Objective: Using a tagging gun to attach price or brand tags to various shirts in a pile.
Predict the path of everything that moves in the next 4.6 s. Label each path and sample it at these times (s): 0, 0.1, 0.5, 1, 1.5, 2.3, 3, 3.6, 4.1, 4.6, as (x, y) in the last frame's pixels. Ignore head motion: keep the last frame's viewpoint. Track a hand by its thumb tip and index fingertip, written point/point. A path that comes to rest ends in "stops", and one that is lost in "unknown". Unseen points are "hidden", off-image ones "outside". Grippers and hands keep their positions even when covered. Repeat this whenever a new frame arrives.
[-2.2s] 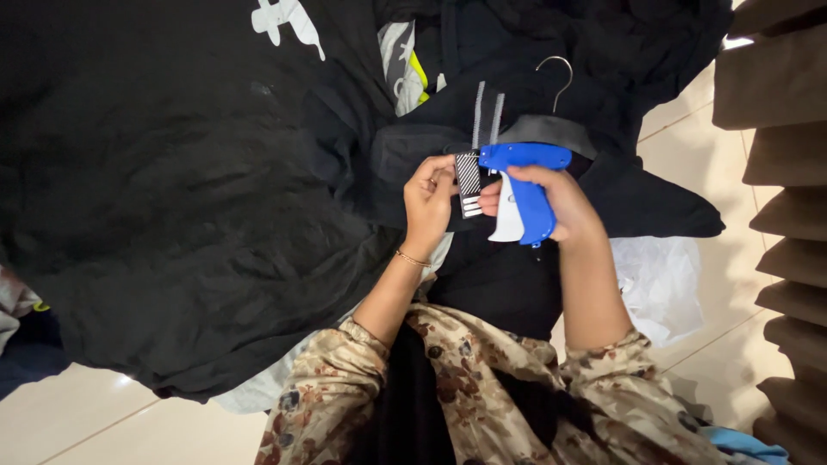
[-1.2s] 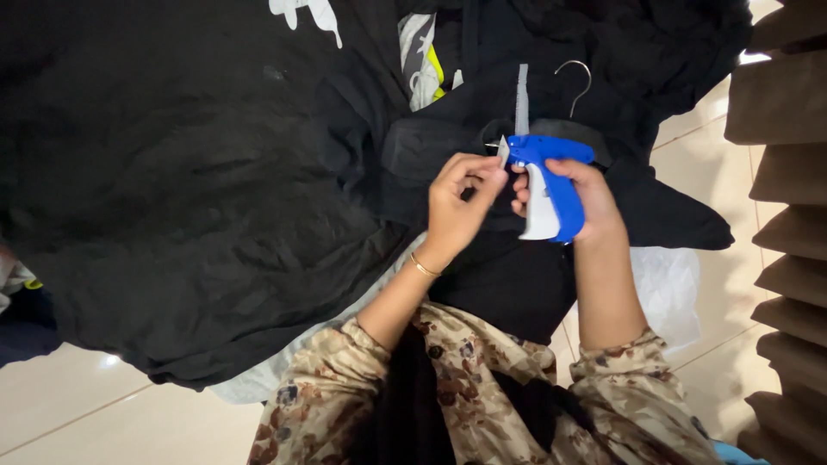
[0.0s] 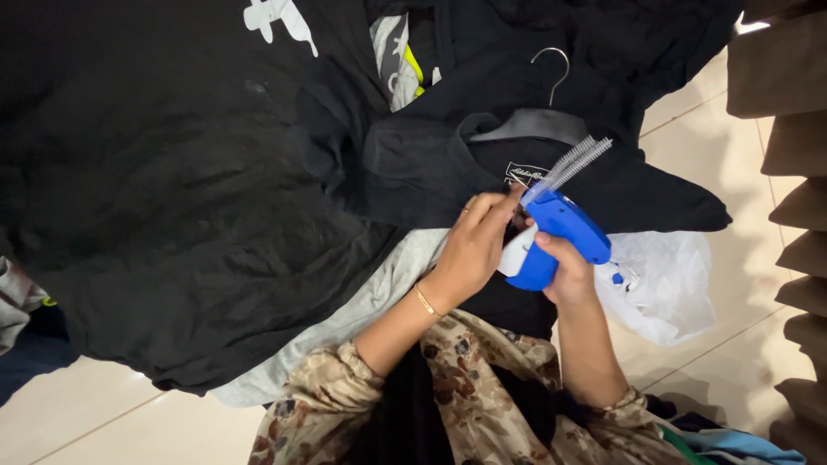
blue and white tagging gun: (554, 235) (557, 235) (567, 172) (566, 174) (565, 175) (546, 182) (544, 177) (541, 178) (537, 172) (533, 168)
striped black and white tag: (519, 204) (513, 218) (551, 134) (544, 139) (539, 141) (514, 154) (503, 177) (498, 175) (496, 173) (493, 171)
black V-neck shirt on hanger: (498, 178) (498, 178) (512, 175) (510, 177) (493, 176) (494, 177) (477, 196) stops
left hand: (509, 213)/(525, 201) (508, 214)/(524, 201) (485, 143)/(486, 135) (465, 124)/(463, 119) (453, 116)/(451, 115) (455, 141)/(462, 119) (455, 176)/(445, 151) (461, 159)/(458, 137) (456, 154)/(457, 141) (452, 152)/(458, 144)
right hand: (541, 243)/(543, 220) (544, 245)/(546, 224) (575, 165)/(556, 155) (568, 171)/(547, 158) (564, 171)/(544, 158) (535, 178)/(522, 171) (519, 170)/(515, 175) (516, 169)/(510, 175) (513, 164)/(509, 170) (511, 162)/(507, 172)

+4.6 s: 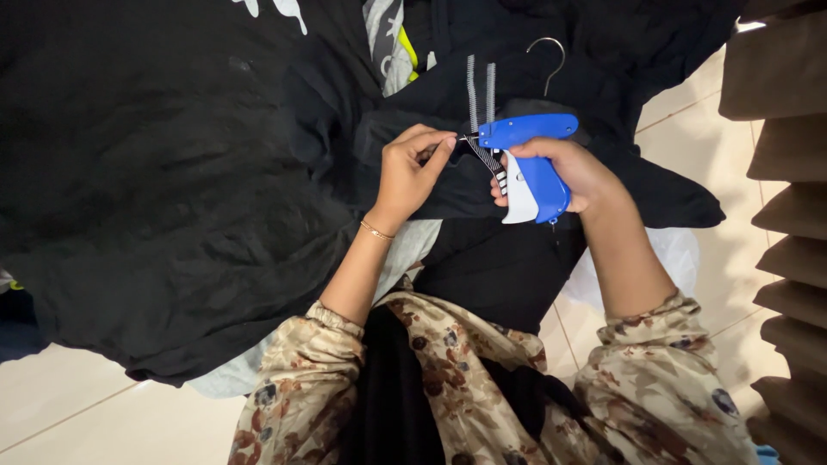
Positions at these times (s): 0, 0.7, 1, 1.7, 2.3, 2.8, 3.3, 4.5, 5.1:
blue and white tagging gun: (532, 161) (531, 152) (531, 152) (528, 152) (527, 153) (525, 156) (522, 158) (508, 162) (510, 164)
striped black and white tag: (491, 164) (490, 160) (488, 161) (483, 154) (480, 152) (483, 152) (481, 151) (470, 148) (473, 152)
black V-neck shirt on hanger: (474, 189) (473, 191) (474, 190) (472, 191) (473, 188) (475, 186) (469, 185) (457, 179) (458, 181)
left hand: (451, 143)/(457, 134) (443, 153)/(450, 141) (442, 150)/(450, 144) (443, 139)/(434, 144) (447, 138)/(445, 130) (458, 133)/(455, 125) (460, 130)/(456, 118) (454, 117)/(460, 106) (465, 120)/(466, 109)
right hand: (511, 155)/(505, 165) (515, 135)/(505, 156) (514, 137)/(504, 158) (515, 134)/(502, 154) (515, 135)/(500, 154) (518, 135)/(499, 156) (518, 136)/(492, 156) (503, 153)/(476, 160) (506, 155)/(477, 163)

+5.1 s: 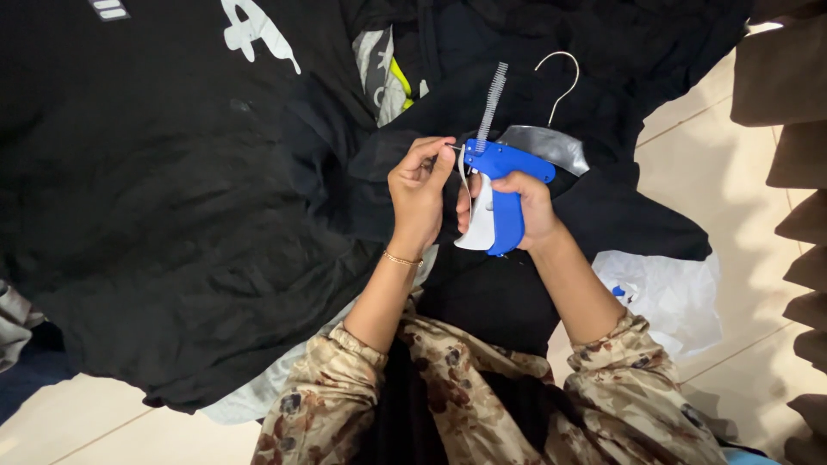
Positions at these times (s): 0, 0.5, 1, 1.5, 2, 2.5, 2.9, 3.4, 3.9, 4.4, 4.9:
blue and white tagging gun: (500, 189) (502, 184) (505, 184) (499, 181) (498, 182) (498, 187) (503, 189) (536, 210) (710, 242) (665, 289) (648, 280)
striped black and white tag: (464, 178) (458, 178) (450, 182) (442, 179) (440, 182) (452, 192) (460, 171) (453, 152) (439, 166) (447, 175) (444, 175)
black V-neck shirt on hanger: (450, 207) (446, 206) (442, 208) (440, 208) (435, 207) (441, 212) (464, 205) (472, 208) (477, 212) (487, 216) (485, 215)
left hand: (453, 149)/(454, 139) (452, 152)/(446, 133) (455, 147)/(452, 142) (452, 145)/(450, 140) (450, 147)/(448, 141) (467, 171)/(455, 135) (466, 162)/(463, 127) (453, 151)/(446, 119) (440, 159)/(425, 121) stops
right hand: (495, 180)/(468, 188) (493, 179)/(465, 186) (493, 179)/(467, 189) (483, 178)/(465, 182) (480, 182)/(461, 183) (495, 177)/(472, 185) (498, 182)/(478, 186) (524, 194)/(507, 200) (682, 225)/(685, 206) (623, 287)/(677, 281) (621, 313)/(644, 306)

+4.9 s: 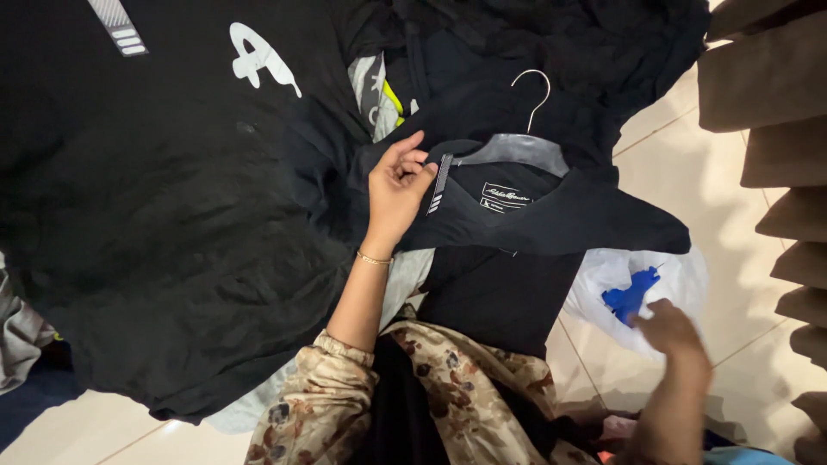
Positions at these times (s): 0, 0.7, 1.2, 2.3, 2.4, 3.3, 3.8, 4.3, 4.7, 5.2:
striped black and white tag: (439, 183) (459, 181) (455, 203) outside outside outside outside outside outside outside
black V-neck shirt on hanger: (481, 220) (454, 224) (465, 215) (508, 29) (538, 4) (545, 25) (534, 36) (525, 49) (487, 51) (230, 206)
left hand: (436, 167)/(420, 135) (422, 153)/(425, 117) (423, 166)/(426, 140) outside outside (301, 78)/(326, 78) (303, 102)/(316, 86) (320, 180)/(333, 183) (160, 221)/(184, 231) outside/(22, 364)
right hand: (628, 314)/(651, 306) (459, 178)/(479, 159) (476, 248)/(478, 221) (716, 42)/(732, 28) (728, 9)/outside (687, 4)/outside (679, 0)/outside outside outside outside

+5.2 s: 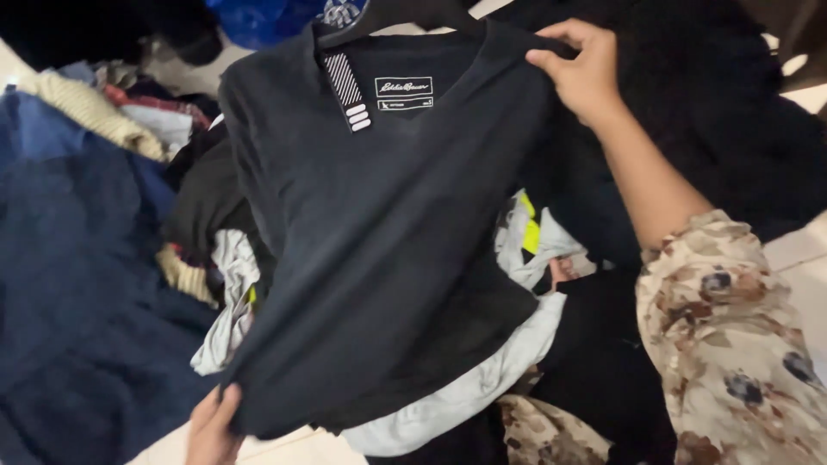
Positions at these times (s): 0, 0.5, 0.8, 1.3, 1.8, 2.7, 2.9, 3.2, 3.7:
striped black and white tag: (346, 92) (309, 104) (311, 118) (329, 151) stops
black V-neck shirt on hanger: (388, 226) (332, 233) (333, 231) (301, 218) (342, 240) (343, 250) (344, 265) (362, 255) (362, 255)
left hand: (232, 393)/(247, 377) (248, 386)/(264, 370) (280, 357)/(282, 340) (285, 351)/(275, 339) (302, 378)/(301, 368) (269, 411)/(272, 390) (242, 423)/(250, 399) (282, 420)/(259, 414) (352, 236)/(355, 213)
right hand: (535, 59)/(538, 39) (459, 60)/(461, 43) (438, 71)/(440, 58) (453, 244)/(466, 206) (512, 263)/(520, 262) (535, 283)/(522, 272) (546, 293)/(532, 277) (553, 355)/(542, 320) (516, 173)/(504, 145)

